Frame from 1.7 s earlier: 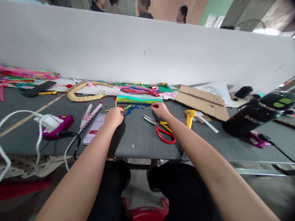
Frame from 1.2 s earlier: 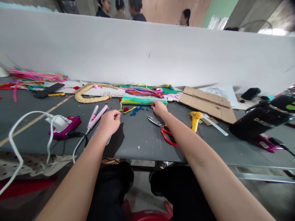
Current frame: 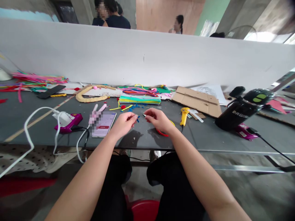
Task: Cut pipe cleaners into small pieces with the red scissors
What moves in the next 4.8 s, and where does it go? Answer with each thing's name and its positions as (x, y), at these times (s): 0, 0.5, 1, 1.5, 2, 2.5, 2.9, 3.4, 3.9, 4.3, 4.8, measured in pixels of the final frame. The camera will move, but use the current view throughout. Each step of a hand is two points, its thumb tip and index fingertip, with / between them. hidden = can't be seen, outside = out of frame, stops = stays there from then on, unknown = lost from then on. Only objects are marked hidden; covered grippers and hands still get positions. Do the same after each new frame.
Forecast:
red and yellow scissors: (158, 128) (158, 128) (158, 128) (158, 128) (158, 128) (158, 128) (158, 128) (157, 122) (156, 121) (158, 118) (154, 118)
short blue pipe cleaner piece: (138, 118) (137, 116) (138, 115) (140, 114) (140, 114) (139, 116) (141, 114) (139, 114) (134, 114) stops
left hand: (139, 116)/(137, 121) (137, 111)/(137, 117) (137, 115)/(136, 117) (131, 113)/(134, 109) (134, 107)/(130, 112) (140, 113)/(137, 119) (141, 113)/(138, 119) (139, 112)/(136, 117) (133, 113)/(132, 117) stops
right hand: (145, 117)/(144, 115) (136, 119)/(138, 119) (141, 116)/(141, 118) (141, 115)/(142, 117) (141, 115)/(143, 117) (141, 117)/(141, 118) (143, 116)/(142, 117) (156, 120)/(159, 118) (160, 127)/(161, 123) (158, 123)/(161, 121) (156, 123)/(159, 121)

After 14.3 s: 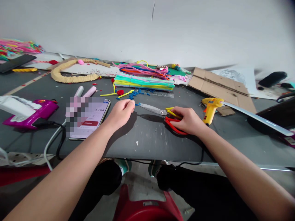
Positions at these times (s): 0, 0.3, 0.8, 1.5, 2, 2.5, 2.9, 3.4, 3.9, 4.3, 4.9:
left hand: (135, 102)/(129, 111) (135, 101)/(129, 111) (136, 101)/(131, 111) (136, 102)/(132, 110) (137, 102)/(134, 110) (137, 102)/(135, 109) (136, 102)/(135, 109) (135, 101)/(128, 110) stops

